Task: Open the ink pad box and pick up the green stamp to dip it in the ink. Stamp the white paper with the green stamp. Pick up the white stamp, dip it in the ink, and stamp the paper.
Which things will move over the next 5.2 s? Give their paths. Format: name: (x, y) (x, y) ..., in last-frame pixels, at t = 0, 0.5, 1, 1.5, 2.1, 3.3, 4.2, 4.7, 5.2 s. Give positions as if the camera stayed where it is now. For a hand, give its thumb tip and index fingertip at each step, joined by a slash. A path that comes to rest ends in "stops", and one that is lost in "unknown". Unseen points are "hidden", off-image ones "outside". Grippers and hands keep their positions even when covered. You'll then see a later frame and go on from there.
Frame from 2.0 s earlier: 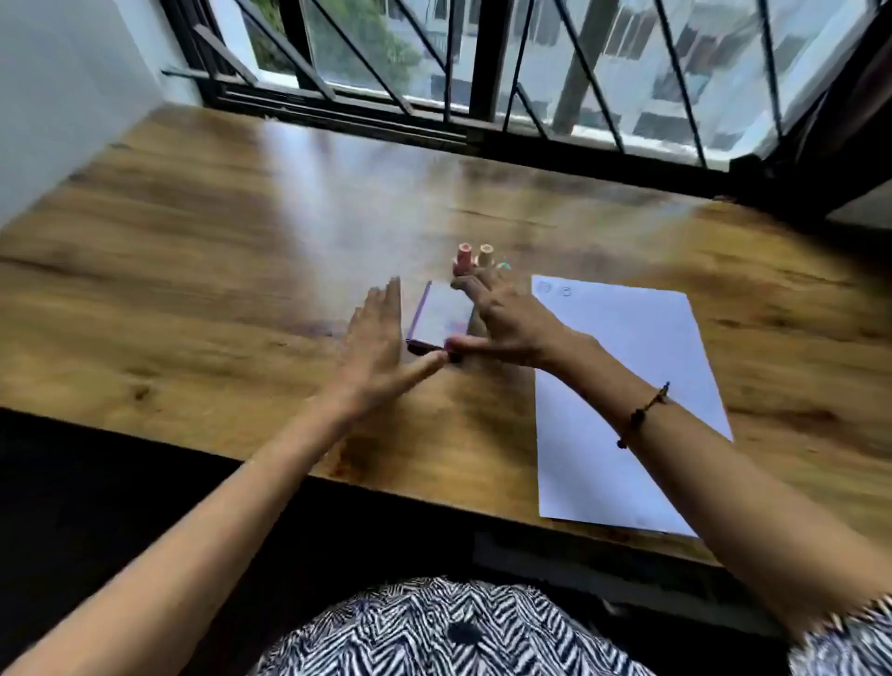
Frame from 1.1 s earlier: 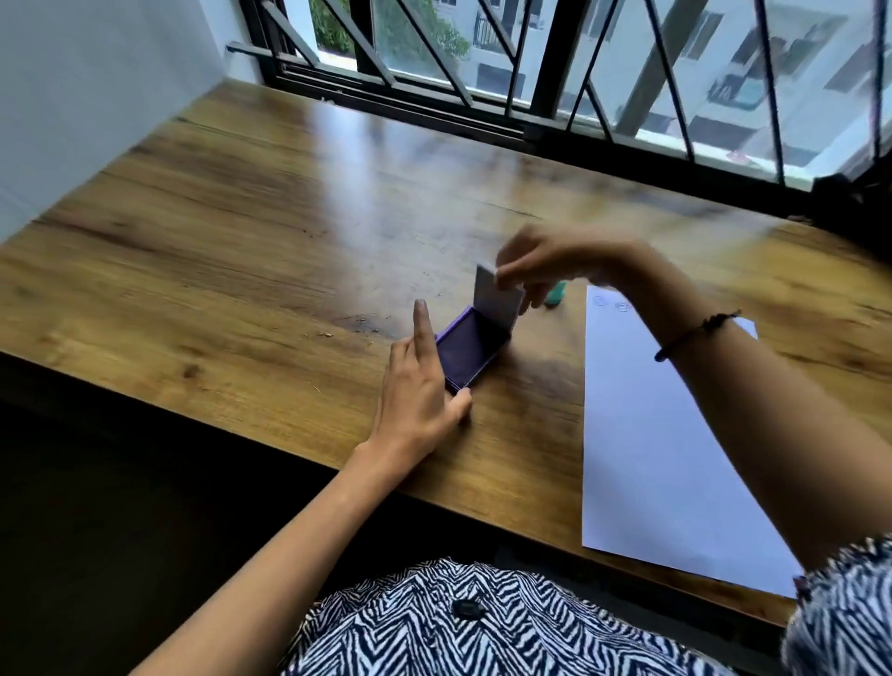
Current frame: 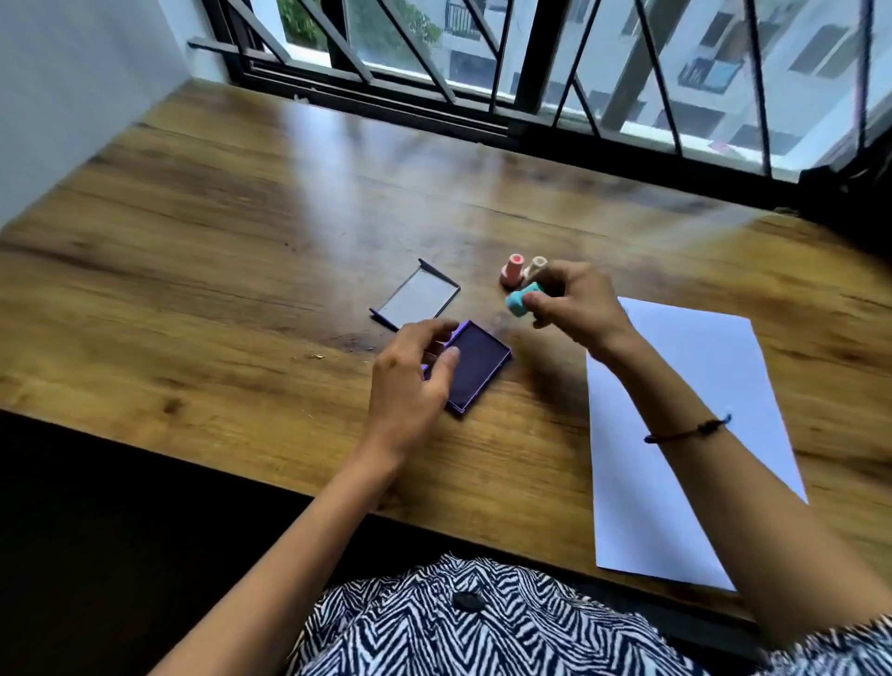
green stamp: (524, 298) (459, 345) (466, 363) (460, 361) (650, 340) (603, 353) (664, 327) (647, 362) (618, 358)
green stamp cap: hidden (446, 346) (422, 349) (423, 338) (533, 326) (590, 397) (592, 398) (587, 370) (587, 355)
left hand: (454, 346)/(459, 318) (454, 357)/(450, 336) (432, 360)/(424, 334) (431, 346)/(426, 320) (537, 334)/(557, 305) (583, 407)/(596, 384) (578, 410)/(597, 391) (591, 379)/(601, 356) (592, 363)/(597, 354)
right hand: (531, 302)/(525, 293) (460, 344)/(453, 338) (476, 355)/(465, 346) (473, 359)/(463, 345) (644, 346)/(647, 327) (613, 350)/(607, 339) (664, 327)/(655, 311) (639, 358)/(638, 344) (607, 355)/(607, 341)

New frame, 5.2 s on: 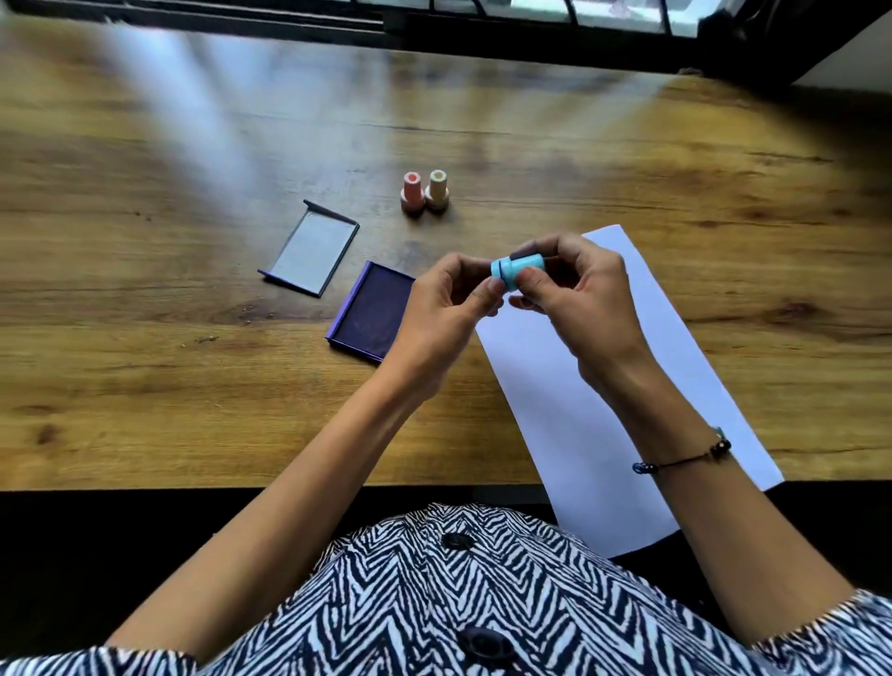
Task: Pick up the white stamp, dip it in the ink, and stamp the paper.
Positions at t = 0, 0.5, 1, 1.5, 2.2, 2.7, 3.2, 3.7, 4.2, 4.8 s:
green stamp: (521, 269) (505, 209) (556, 218) (536, 217) (538, 203) (537, 204) (522, 206) (531, 203) stops
green stamp cap: (498, 272) (479, 267) (499, 272) (510, 220) (518, 205) (517, 208) hidden hidden hidden hidden
white stamp: (438, 190) (438, 190) (438, 190) (438, 190) (438, 190) (438, 190) (438, 190) (439, 194) (375, 252) (391, 252)
white stamp cap: hidden hidden hidden hidden hidden hidden hidden hidden (360, 259) (343, 277)
left hand: (502, 280)/(505, 269) (467, 234)/(474, 232) (497, 281)/(479, 255) (507, 225)/(511, 231) (511, 210)/(523, 207) (512, 213)/(525, 214) (458, 223)/(470, 222) (388, 234)/(398, 224) (359, 262)/(360, 261) (332, 259)/(343, 280)
right hand: (516, 268)/(512, 253) (503, 212)/(495, 202) (552, 221)/(549, 210) (532, 219)/(529, 206) (534, 200)/(535, 190) (542, 208)/(536, 188) (534, 200)/(526, 187) (440, 192)/(436, 182) (384, 256)/(364, 246) (406, 254)/(376, 245)

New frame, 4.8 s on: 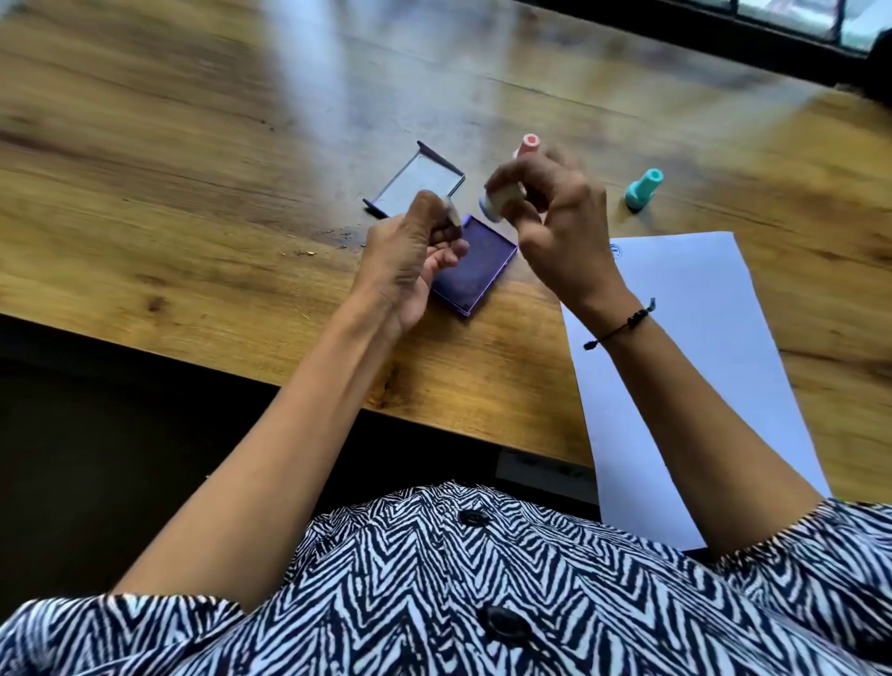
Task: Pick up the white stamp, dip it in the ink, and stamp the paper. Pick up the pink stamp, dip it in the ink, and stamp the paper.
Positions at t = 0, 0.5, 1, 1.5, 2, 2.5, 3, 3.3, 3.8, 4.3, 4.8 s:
white stamp: (500, 201) (466, 257) (658, 245) (683, 249) (626, 248) (621, 248) (741, 207) (699, 252) (667, 261) (610, 186) (605, 188)
white stamp cap: (452, 215) (428, 202) (479, 188) (641, 315) (637, 313) (634, 315) (636, 309) (627, 283) (640, 262) hidden hidden
pink stamp: (527, 146) (527, 146) (527, 146) (527, 146) (527, 146) (527, 146) (527, 146) (527, 146) (527, 146) (527, 146) (509, 162)
left hand: (444, 195)/(454, 217) (428, 196)/(435, 210) (477, 193)/(484, 180) (638, 320)/(637, 304) (638, 315)/(635, 305) (634, 315)/(628, 307) (639, 308)/(634, 305) (623, 288)/(631, 281) (636, 265)/(645, 256) (571, 195)/(561, 181) (477, 195)/(483, 173)
right hand: (516, 206)/(489, 190) (482, 255)/(470, 248) (642, 242)/(650, 232) (669, 250)/(670, 239) (636, 237)/(629, 229) (633, 240)/(625, 235) (741, 212)/(733, 198) (690, 253)/(688, 240) (655, 256)/(661, 248) (622, 175)/(610, 165) (519, 147)/(509, 141)

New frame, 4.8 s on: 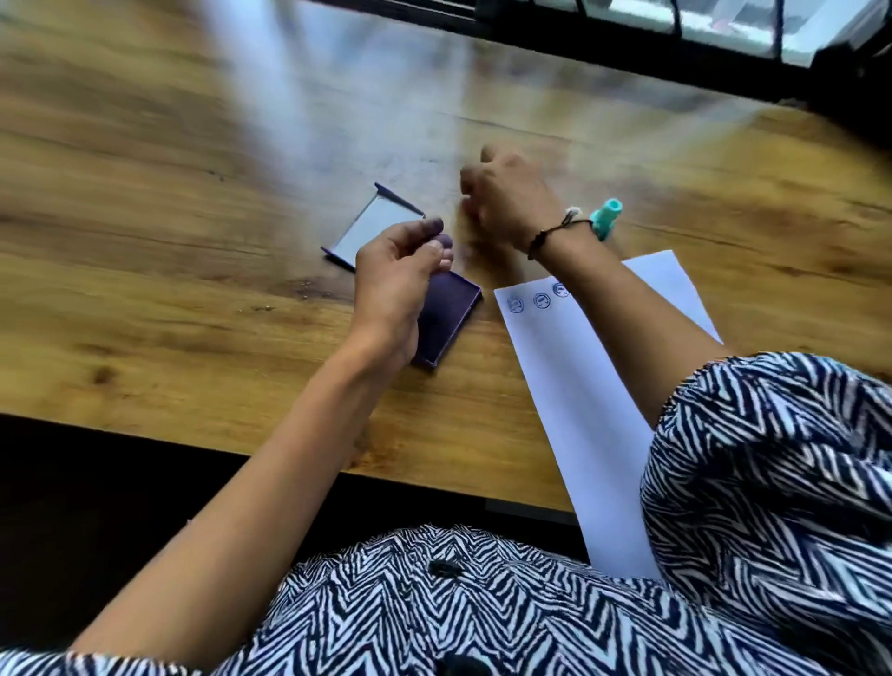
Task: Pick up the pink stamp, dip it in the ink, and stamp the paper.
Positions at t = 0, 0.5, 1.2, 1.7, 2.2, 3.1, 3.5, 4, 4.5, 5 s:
pink stamp: (471, 203) (403, 275) (514, 279) (587, 283) (633, 297) (587, 294) (585, 297) (661, 309) (611, 331) (597, 307)
pink stamp cap: hidden (393, 275) (339, 300) (483, 320) (600, 359) (603, 365) (602, 367) (596, 351) (586, 327) (576, 305)
white sheet of paper: (620, 404) (620, 404) (620, 404) (620, 404) (644, 450) (642, 434) stops
left hand: (438, 244)/(443, 222) (393, 271)/(397, 276) (332, 287)/(343, 302) (488, 320)/(499, 333) (606, 359)/(596, 350) (606, 362)/(596, 356) (605, 365)/(595, 356) (598, 349)/(595, 345) (582, 328)/(592, 321) (573, 304)/(588, 317)
right hand: (480, 189)/(470, 182) (403, 270)/(399, 258) (428, 311)/(414, 313) (578, 275)/(581, 268) (620, 295)/(623, 285) (607, 284)/(595, 274) (602, 279)/(593, 273) (655, 303)/(649, 301) (602, 316)/(602, 312) (588, 295)/(590, 292)

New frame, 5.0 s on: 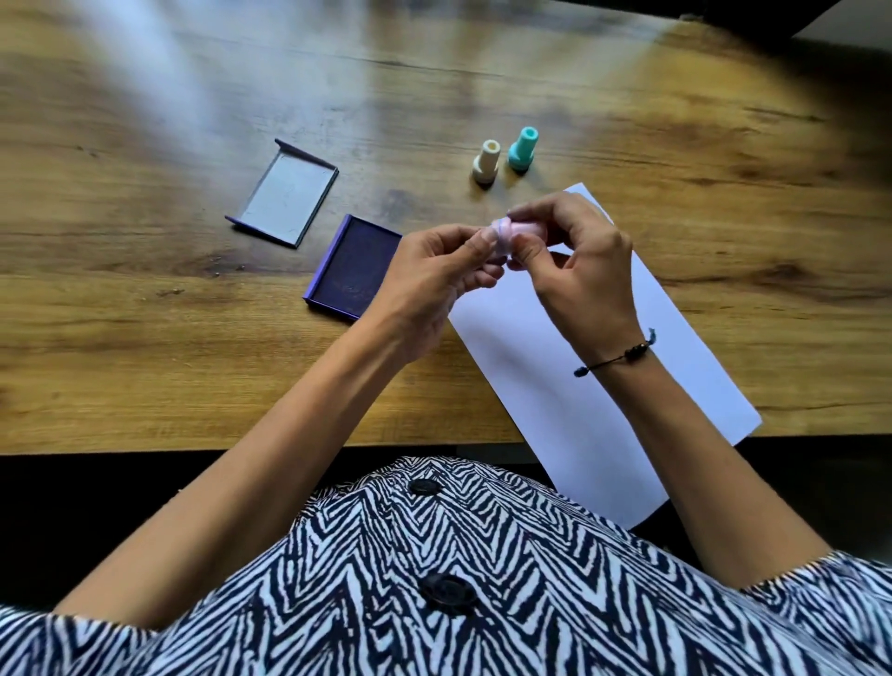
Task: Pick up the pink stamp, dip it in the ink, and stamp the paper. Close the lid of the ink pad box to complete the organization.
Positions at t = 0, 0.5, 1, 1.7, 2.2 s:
white ink pad lid: (284, 195) (301, 174) (273, 182) (365, 226) (381, 276)
pink stamp: (520, 234) (443, 193) (443, 190) stops
left hand: (496, 235)/(512, 245) (307, 188)/(278, 165) (297, 214)/(252, 224) (298, 242)/(293, 195) (278, 255)/(312, 232)
right hand: (509, 223)/(511, 220) (460, 168)/(443, 167) (378, 127)/(378, 131) (357, 281)/(371, 202) (385, 332)/(388, 242)

